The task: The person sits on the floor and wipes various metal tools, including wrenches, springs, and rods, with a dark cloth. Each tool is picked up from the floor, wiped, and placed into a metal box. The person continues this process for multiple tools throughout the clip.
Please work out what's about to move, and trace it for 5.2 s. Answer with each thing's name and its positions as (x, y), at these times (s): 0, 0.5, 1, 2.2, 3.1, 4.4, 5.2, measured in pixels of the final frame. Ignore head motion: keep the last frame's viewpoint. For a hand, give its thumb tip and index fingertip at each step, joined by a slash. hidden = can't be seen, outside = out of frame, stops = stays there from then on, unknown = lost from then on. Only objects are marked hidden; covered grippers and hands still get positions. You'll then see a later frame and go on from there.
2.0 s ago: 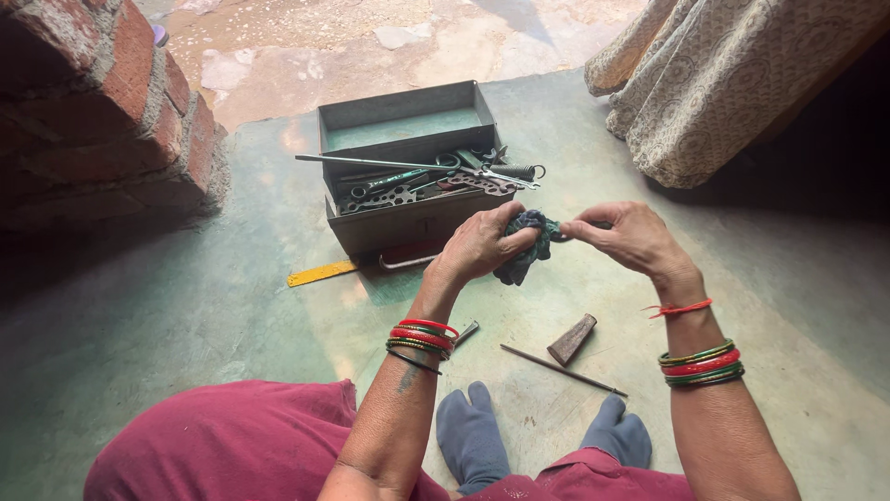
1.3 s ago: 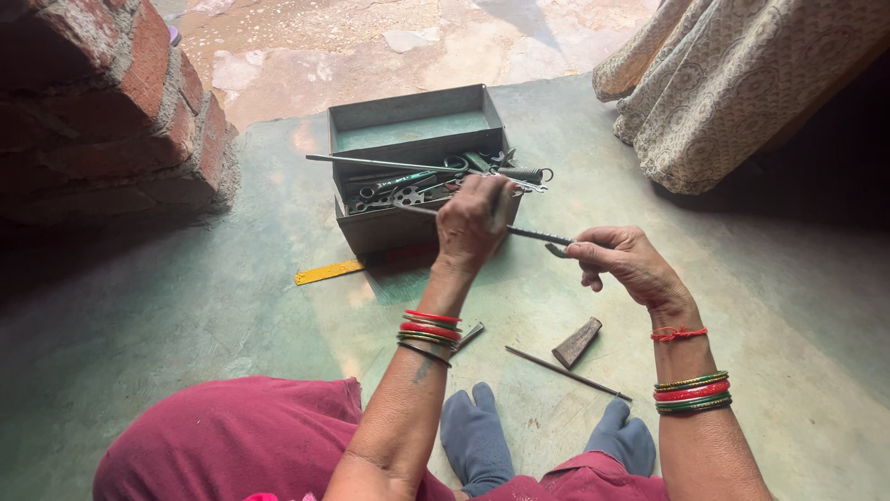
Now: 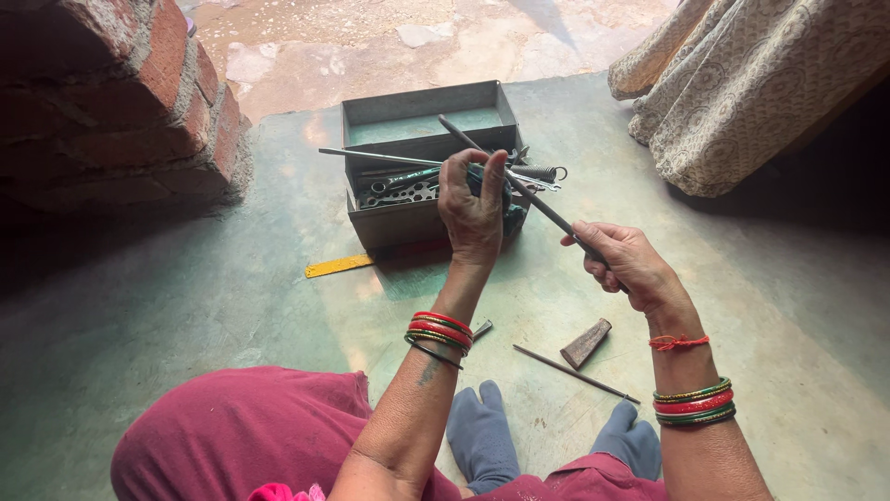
dark green cloth: (501, 203) (542, 187) (543, 205) (504, 191) (545, 207) (520, 206) (531, 226)
long hooked metal rod with loop handle: (542, 207) (534, 188) (529, 203) (535, 218) (555, 221) (567, 235) (560, 252)
left hand: (502, 160)/(487, 161) (529, 172)/(509, 158) (527, 187)/(505, 178) (525, 192)/(512, 169) (557, 213)/(536, 187) (535, 193)/(518, 183) (509, 202)/(503, 200)
right hand: (578, 224)/(566, 244) (563, 221)/(554, 236) (552, 239)/(546, 236) (543, 252)/(546, 242) (560, 245)/(558, 227) (566, 248)/(567, 234) (558, 247)/(544, 220)

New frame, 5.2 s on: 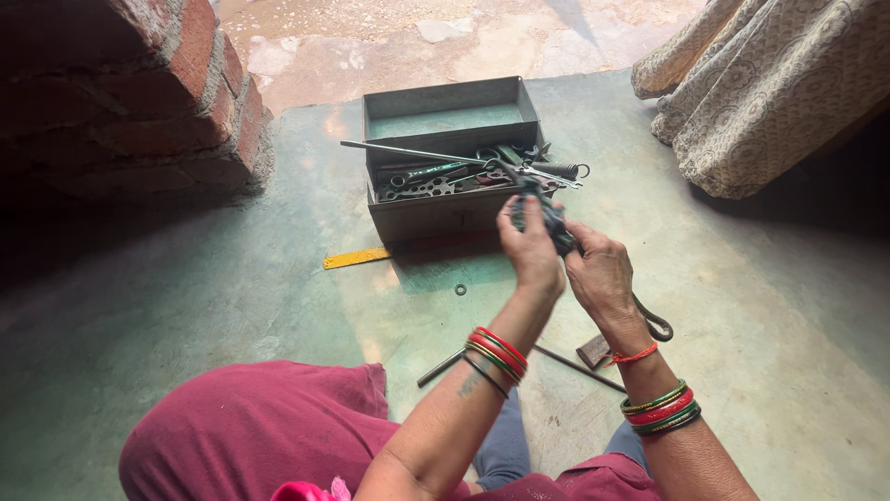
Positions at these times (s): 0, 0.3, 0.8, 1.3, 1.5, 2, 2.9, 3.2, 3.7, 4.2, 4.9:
dark green cloth: (545, 223) (525, 209) (529, 232) (470, 292) stops
long hooked metal rod with loop handle: (576, 248) (562, 244) (565, 236) (482, 207) (447, 176) (399, 162) (403, 163) (419, 167) (423, 170) (431, 174) (431, 175)
short thick steel rod: (452, 362) (452, 362) (452, 362) (452, 362) (452, 362) (452, 362) (452, 362) (452, 362) (452, 362) (452, 362) (476, 341)
left hand: (526, 196)/(519, 195) (512, 186)/(511, 184) (512, 216)/(507, 216) (444, 205)/(410, 179) (401, 189)/(406, 159) (372, 168)/(381, 150) (382, 167)/(391, 157) (398, 168)/(405, 160) (407, 171)/(409, 162) (424, 192)/(419, 167) (476, 331)/(463, 315)
right hand: (573, 243)/(561, 216) (556, 242)/(550, 228) (553, 239)/(546, 224) (479, 213)/(468, 196) (440, 185)/(425, 175) (409, 163)/(395, 153) (413, 170)/(403, 160) (428, 169)/(419, 164) (432, 173)/(428, 163) (435, 185)/(430, 165) (463, 257)/(450, 236)

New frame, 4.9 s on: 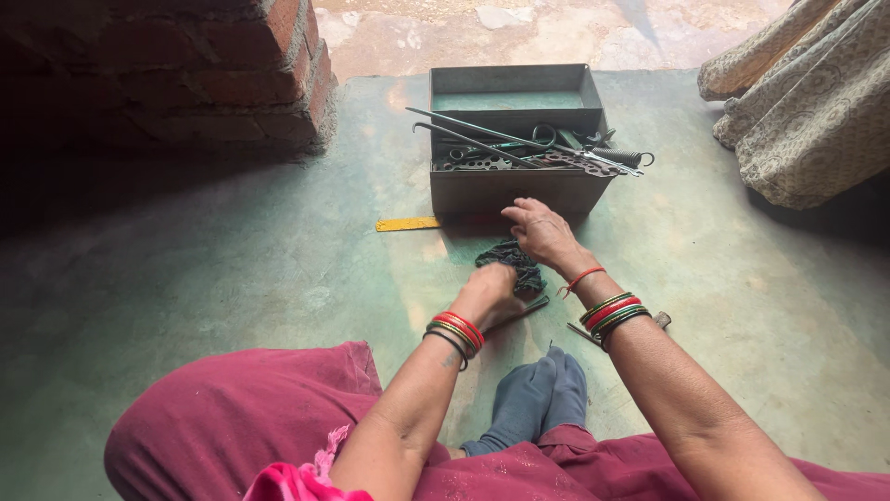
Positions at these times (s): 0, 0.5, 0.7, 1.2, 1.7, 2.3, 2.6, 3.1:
dark green cloth: (515, 264) (505, 245) (478, 206) (512, 180) (513, 250) (515, 280) stops
short thick steel rod: (517, 315) (488, 261) (466, 220) (469, 176) (463, 163) (481, 134) (487, 135) (489, 138)
left hand: (518, 306)/(505, 289) (482, 268)/(475, 267) (480, 228)/(478, 229) (467, 167)/(476, 169) (458, 157)/(461, 152) (461, 125)/(462, 121) (468, 137)/(471, 128) (467, 149)/(480, 117)
right hand: (514, 231)/(504, 209) (511, 241)/(506, 231) (483, 221)/(482, 202) (518, 169)/(517, 143) (499, 217)/(501, 212) (531, 145)/(526, 139) (528, 146)/(521, 141) (504, 146)/(506, 122)

